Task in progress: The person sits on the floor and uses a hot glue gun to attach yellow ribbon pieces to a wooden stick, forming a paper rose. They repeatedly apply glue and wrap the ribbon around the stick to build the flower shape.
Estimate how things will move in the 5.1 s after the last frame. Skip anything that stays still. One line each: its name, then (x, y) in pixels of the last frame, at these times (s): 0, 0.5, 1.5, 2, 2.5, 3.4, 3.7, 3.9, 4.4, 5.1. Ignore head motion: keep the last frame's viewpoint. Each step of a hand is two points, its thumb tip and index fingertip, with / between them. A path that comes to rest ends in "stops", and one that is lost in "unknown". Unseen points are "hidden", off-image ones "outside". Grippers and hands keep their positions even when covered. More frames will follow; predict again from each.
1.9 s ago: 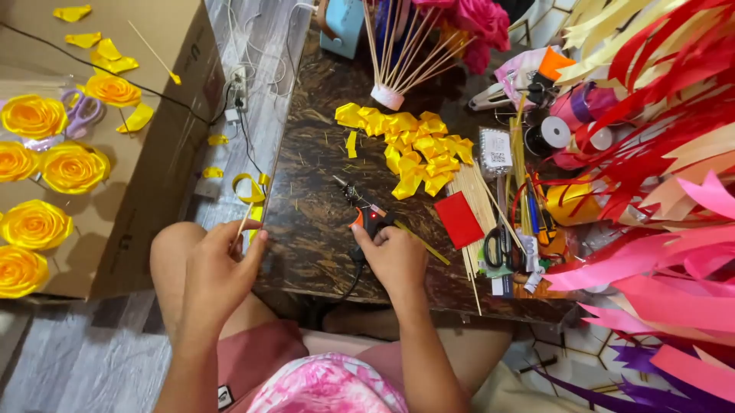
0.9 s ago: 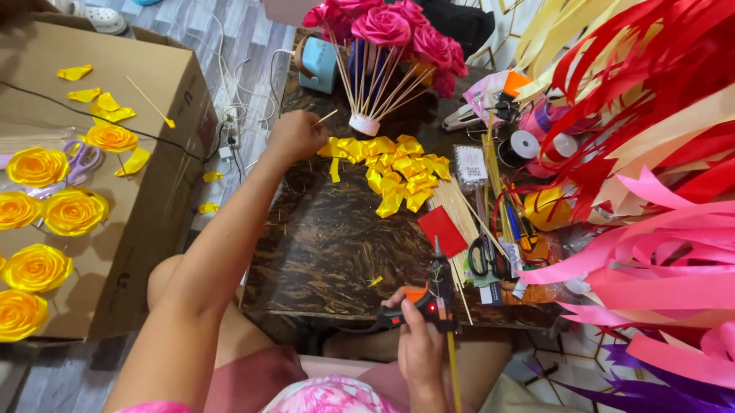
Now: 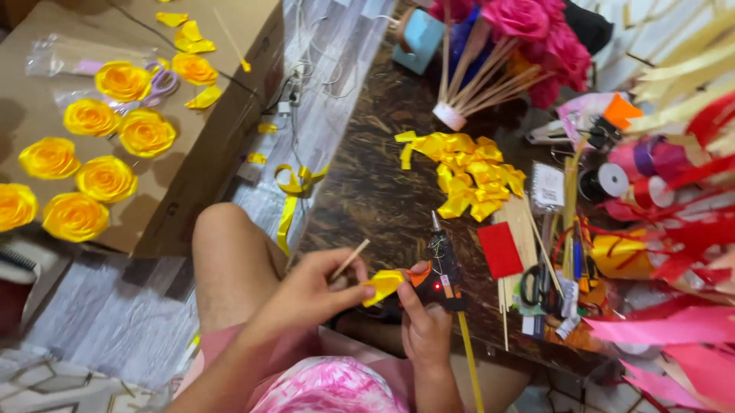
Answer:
black hot glue gun: (442, 273) (405, 244) (362, 284) (367, 286) (372, 286) (387, 276) (392, 274) (406, 266) (398, 272) (432, 269)
wooden skewer: (341, 268) (293, 261) (269, 235) (272, 234) (271, 239) (281, 247) (284, 250) (282, 252) (329, 261) (352, 256)
yellow ribbon petal: (384, 286) (337, 263) (307, 218) (312, 220) (310, 225) (317, 241) (319, 247) (322, 255) (306, 199) (295, 200)
left hand: (376, 290)/(363, 288) (330, 264)/(329, 269) (310, 226)/(311, 229) (314, 227)/(316, 233) (312, 230)/(314, 238) (324, 245)/(323, 248) (324, 254)/(324, 253) (326, 259)/(328, 258) (301, 207)/(309, 207) (287, 206)/(301, 201)
right hand: (403, 285)/(422, 270) (378, 254)/(381, 244) (340, 276)/(359, 302) (347, 279)/(359, 301) (354, 280)/(362, 300) (368, 272)/(367, 282) (373, 270)/(372, 277) (388, 271)/(389, 271) (353, 282)/(374, 287) (397, 271)/(401, 256)

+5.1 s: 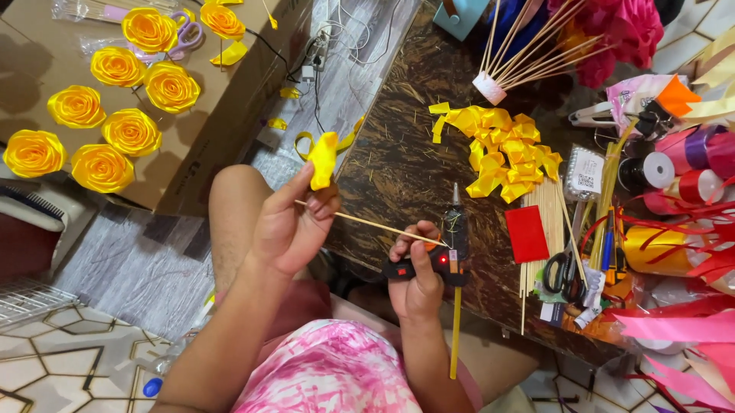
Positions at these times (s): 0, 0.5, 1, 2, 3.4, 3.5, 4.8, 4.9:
black hot glue gun: (454, 243) (482, 256) (482, 247) (494, 256) (481, 252) (479, 250) (442, 258) (442, 261)
wooden skewer: (373, 224) (417, 245) (424, 232) (440, 234) (441, 217) (437, 212) (378, 216) (380, 218)
yellow ribbon petal: (323, 159) (345, 177) (356, 198) (378, 202) (396, 176) (387, 167) (356, 160) (359, 161)
left hand: (311, 167)/(325, 163) (334, 183)/(338, 180) (347, 203)/(346, 192) (368, 237)/(368, 202) (394, 195)/(376, 170) (385, 186)/(367, 163) (343, 168)/(338, 162) (346, 168)/(342, 162)
right hand: (417, 242)/(422, 228) (443, 253)/(443, 249) (453, 232)/(452, 233) (466, 233)/(467, 236) (462, 220)/(461, 226) (461, 221)/(458, 228) (402, 249)/(408, 246) (401, 253)/(408, 251)

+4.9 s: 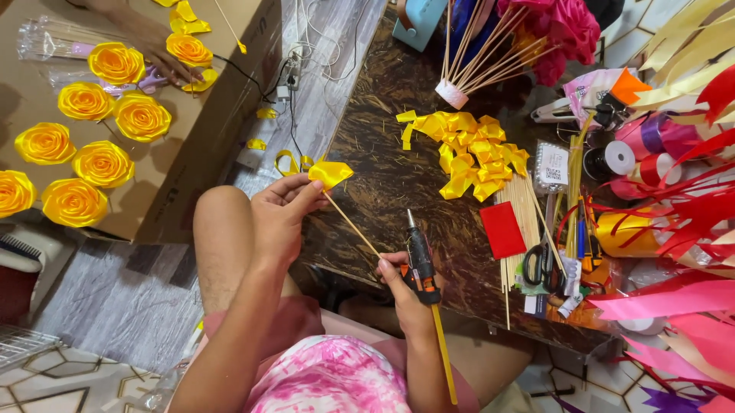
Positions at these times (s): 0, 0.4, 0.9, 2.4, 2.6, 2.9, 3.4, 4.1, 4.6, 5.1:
black hot glue gun: (420, 265) (426, 271) (427, 270) (432, 275) (430, 273) (433, 273) (437, 271) (436, 275) (432, 278) (428, 278)
wooden skewer: (356, 228) (362, 231) (365, 234) (367, 240) (367, 240) (369, 243) (375, 250) (372, 250) (364, 248) (358, 253)
yellow ribbon petal: (331, 174) (339, 178) (342, 183) (340, 189) (340, 192) (333, 198) (340, 213) (335, 204) (329, 202) (317, 205)
left hand: (318, 182)/(314, 176) (326, 184)/(324, 180) (330, 189)/(326, 181) (339, 191)/(336, 188) (338, 194)/(337, 189) (339, 201)/(336, 196) (342, 226)/(344, 203) (339, 215)/(338, 202) (331, 209)/(327, 196) (332, 215)/(329, 190)
right hand: (380, 260)/(387, 258) (388, 263)/(392, 263) (392, 263)/(395, 264) (391, 270)/(401, 265) (394, 269)/(402, 263) (396, 269)/(402, 264) (404, 271)/(408, 267) (404, 279)/(411, 273) (396, 285)/(405, 277) (394, 289)/(399, 282)

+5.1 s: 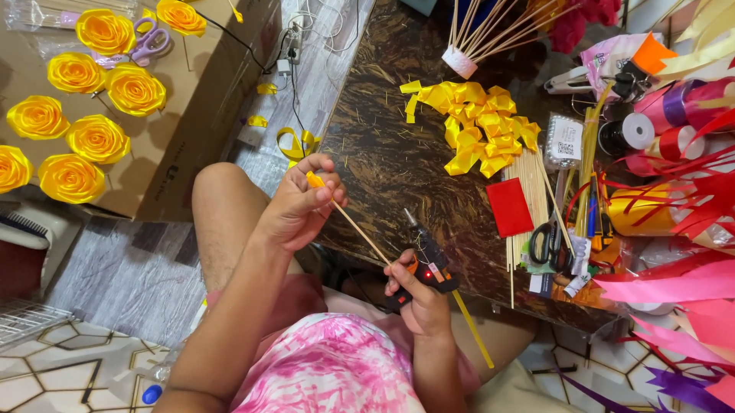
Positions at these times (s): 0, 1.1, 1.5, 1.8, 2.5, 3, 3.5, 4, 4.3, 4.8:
black hot glue gun: (431, 257) (440, 262) (432, 267) (402, 254) (398, 248) (419, 264) (412, 278) (417, 272) (416, 275) (418, 266)
wooden skewer: (359, 231) (376, 229) (354, 242) (351, 247) (349, 243) (350, 235) (349, 223) (352, 224) (352, 227) (350, 219)
yellow ribbon petal: (316, 181) (342, 173) (343, 185) (345, 192) (351, 192) (335, 177) (321, 165) (324, 174) (320, 175) (316, 162)
left hand: (331, 191)/(329, 165) (356, 193)/(358, 178) (352, 209)/(354, 191) (353, 216)/(358, 195) (355, 215)/(361, 193) (346, 202)/(348, 182) (337, 187)/(337, 175) (338, 192)/(339, 184) (336, 190)/(333, 184) (333, 178)/(330, 173)
right hand: (396, 267)/(402, 260) (403, 262)/(411, 259) (401, 259)/(426, 244) (379, 250)/(381, 259) (380, 244)/(387, 260) (376, 261)/(394, 269) (361, 271)/(380, 277) (374, 267)/(393, 279) stops

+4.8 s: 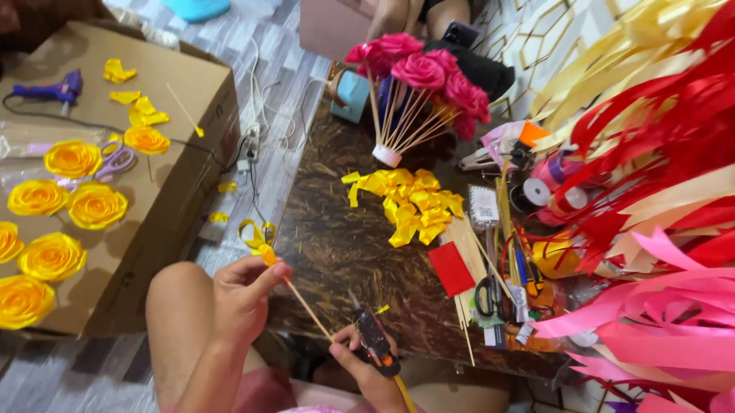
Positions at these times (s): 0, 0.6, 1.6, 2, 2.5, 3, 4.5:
black hot glue gun: (374, 340) (405, 311) (402, 305) (409, 311) (412, 311) (426, 314) (399, 308)
wooden skewer: (304, 303) (325, 334) (341, 325) (312, 314) (314, 333) (331, 331) (309, 301)
yellow ribbon petal: (268, 255) (321, 291) (345, 259) (348, 256) (360, 284) (359, 326) (307, 248)
left hand: (284, 268)/(281, 262) (330, 305)/(327, 313) (355, 279)/(349, 276) (352, 269)/(341, 272) (362, 299)/(356, 298) (351, 337)/(350, 335) (322, 266)/(307, 264)
right hand: (334, 346)/(353, 353) (370, 318)/(383, 322) (385, 302)/(364, 308) (391, 307)/(373, 309) (392, 309)/(383, 307) (395, 326)/(397, 306) (375, 308)/(367, 318)

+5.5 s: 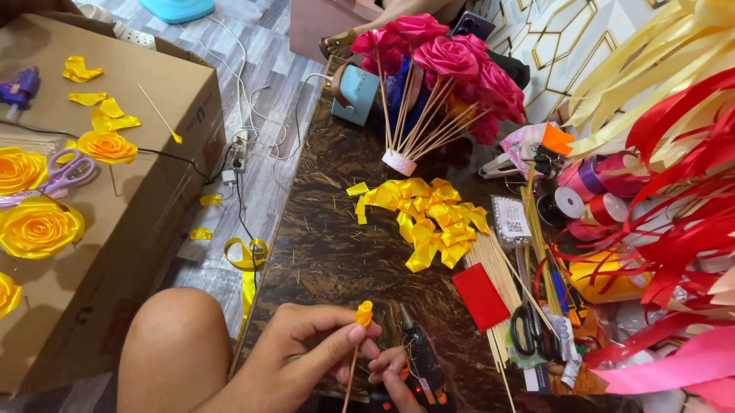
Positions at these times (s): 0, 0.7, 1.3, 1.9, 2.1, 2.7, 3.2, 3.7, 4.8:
black hot glue gun: (421, 363) (423, 369) (426, 368) (438, 364) (437, 364) (461, 354) (470, 332) outside outside
wooden skewer: (350, 379) (330, 383) (280, 291) (322, 208) (326, 207) (298, 318) (327, 323) (326, 307) (331, 309)
yellow ribbon petal: (364, 313) (366, 301) (316, 248) (331, 306) (337, 331) outside (350, 299) (355, 306) (360, 311)
yellow ribbon petal: hidden hidden hidden hidden (411, 229) (395, 390) (387, 339) (378, 330) (377, 335)
left hand: (362, 333)/(381, 337) (367, 322)/(371, 326) (315, 262)/(320, 271) (390, 222)/(395, 221) (401, 220)/(399, 228) (369, 397)/(394, 385) (380, 331)/(377, 345) (373, 319)/(359, 331) (379, 329)/(344, 329)
right hand: (388, 370)/(388, 378) (384, 372)/(390, 380) (385, 376)/(393, 376) (404, 358)/(405, 371) (401, 359)/(406, 368) (402, 380)/(430, 375) (400, 338)/(431, 344) (392, 401)/outside (388, 407)/outside

